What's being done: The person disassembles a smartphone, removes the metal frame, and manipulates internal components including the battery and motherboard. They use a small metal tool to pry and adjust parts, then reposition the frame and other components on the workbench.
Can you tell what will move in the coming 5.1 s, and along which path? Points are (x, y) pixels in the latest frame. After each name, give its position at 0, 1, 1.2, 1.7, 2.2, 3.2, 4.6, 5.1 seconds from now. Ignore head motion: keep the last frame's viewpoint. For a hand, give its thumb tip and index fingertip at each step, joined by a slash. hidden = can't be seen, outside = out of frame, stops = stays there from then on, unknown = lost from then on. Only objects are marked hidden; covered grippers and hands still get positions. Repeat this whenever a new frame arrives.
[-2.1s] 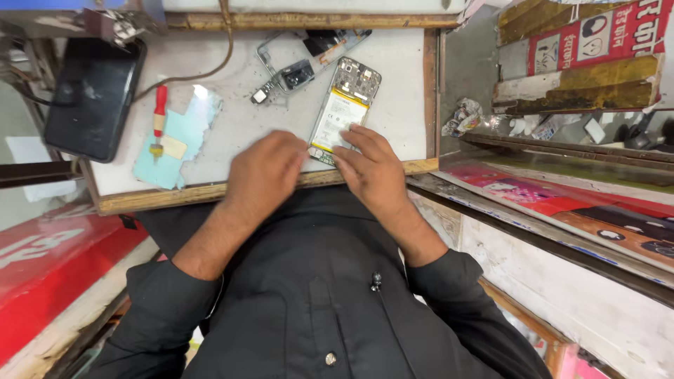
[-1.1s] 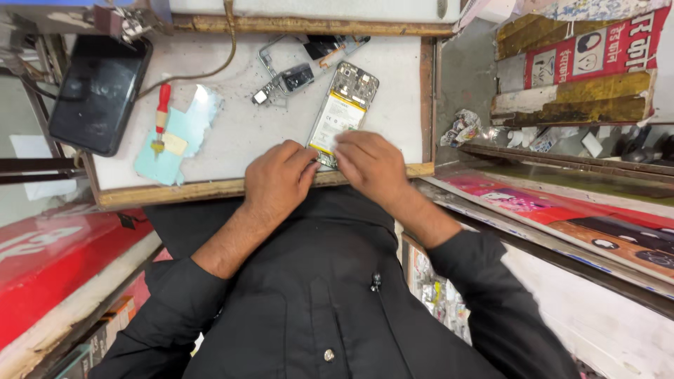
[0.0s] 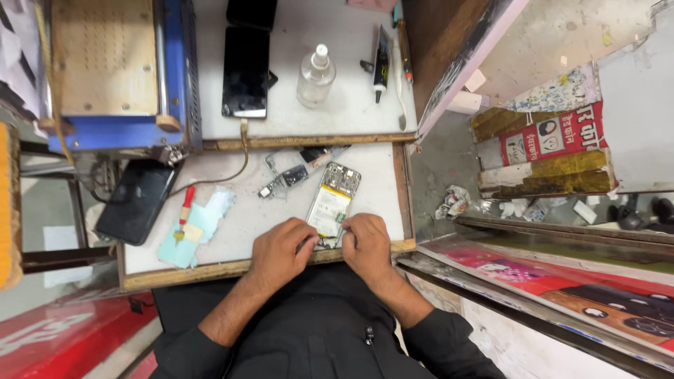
small circuit board: (327, 241) (325, 240) (326, 241) (328, 245) (327, 248) (319, 248) (311, 252) (308, 252)
left hand: (316, 241)/(314, 235) (323, 237)/(322, 232) (323, 239)/(320, 234) (322, 241)/(322, 237) (321, 248)/(322, 240) (313, 249)/(316, 241) (304, 257)/(306, 250) (309, 246)/(312, 243)
right hand: (353, 230)/(346, 222) (335, 245)/(335, 233) (334, 246)/(335, 235) (338, 246)/(336, 236) (338, 246)/(337, 239) (450, 220)/(458, 198) unknown

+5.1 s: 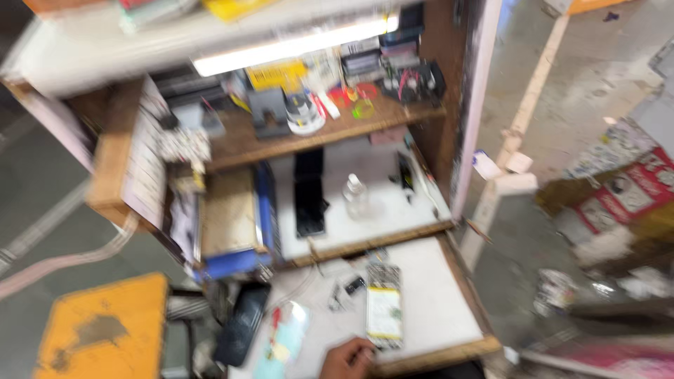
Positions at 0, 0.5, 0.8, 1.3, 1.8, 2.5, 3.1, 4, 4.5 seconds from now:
small circuit board: (379, 348) (374, 343) (375, 345) (372, 345) (374, 317) (373, 326) (391, 303) (389, 306) (387, 310)
left hand: (379, 341)/(382, 339) (373, 341)/(374, 339) (372, 346)/(373, 342) (364, 350)/(365, 344) (366, 327)/(363, 309) (364, 328)/(363, 319) (258, 289)/(254, 284) (266, 274)/(265, 276) (362, 317)/(360, 307)

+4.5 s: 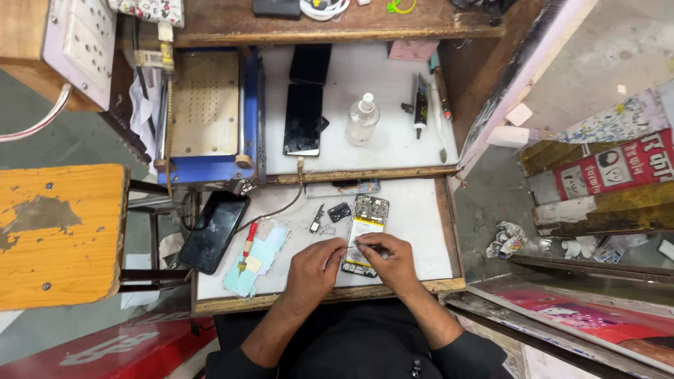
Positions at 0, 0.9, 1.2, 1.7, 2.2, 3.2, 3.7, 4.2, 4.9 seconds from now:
small circuit board: (368, 247) (369, 248) (371, 246) (374, 248) (369, 244) (371, 244) (372, 245) (372, 245) (378, 239)
left hand: (342, 251)/(343, 242) (344, 248)/(352, 238) (346, 246)/(354, 234) (351, 247)/(358, 233) (348, 235)/(349, 230) (347, 244)/(355, 233) (350, 243)/(356, 231) (348, 242)/(357, 231) (312, 194)/(303, 179)

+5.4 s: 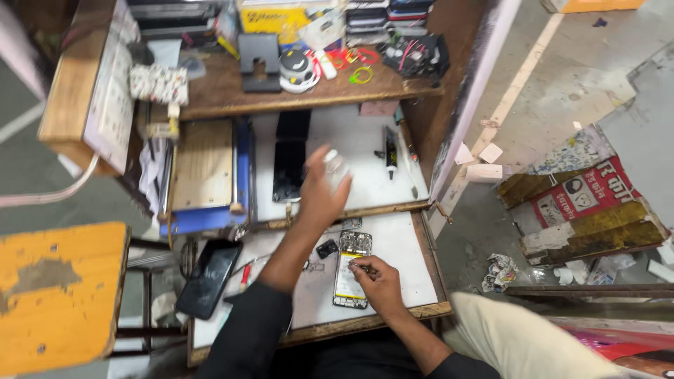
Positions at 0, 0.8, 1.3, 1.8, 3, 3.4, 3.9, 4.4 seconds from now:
clear spray bottle: (336, 171) (290, 281) (302, 287) (306, 285) (338, 275) (338, 274) (317, 231) (330, 164)
small circuit board: (366, 270) (359, 259) (354, 250) (353, 248) (358, 262) (356, 261) (359, 261) (363, 260)
left hand: (352, 170)/(326, 135) (313, 278)/(281, 252) (304, 276)/(294, 236) (318, 274)/(307, 235) (349, 283)/(337, 248) (349, 283)/(337, 249) (337, 239)/(312, 200) (321, 184)/(304, 149)
right hand: (348, 263)/(349, 257) (346, 254)/(347, 247) (343, 247)/(344, 241) (341, 243)/(342, 236) (343, 257)/(343, 250) stops

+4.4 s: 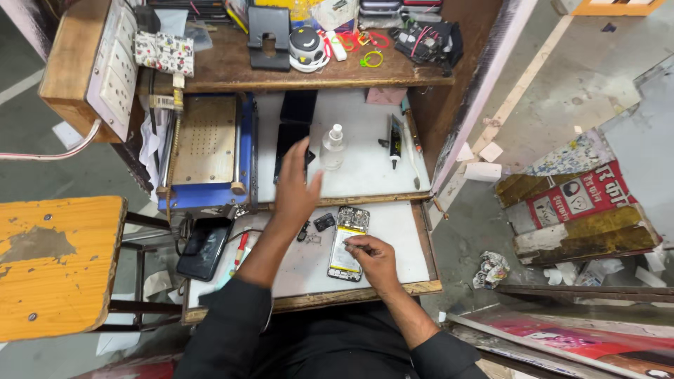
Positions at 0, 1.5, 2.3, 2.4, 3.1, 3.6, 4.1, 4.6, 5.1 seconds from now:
clear spray bottle: (333, 148) (338, 260) (334, 154) (330, 160) stops
left hand: (323, 168)/(308, 131) (348, 268)/(343, 233) (354, 156)/(337, 115) (348, 161)/(328, 121) (287, 234)/(276, 229) (295, 241)/(293, 233) (333, 250)/(340, 240) (336, 253)/(342, 240) (340, 240)/(346, 235)

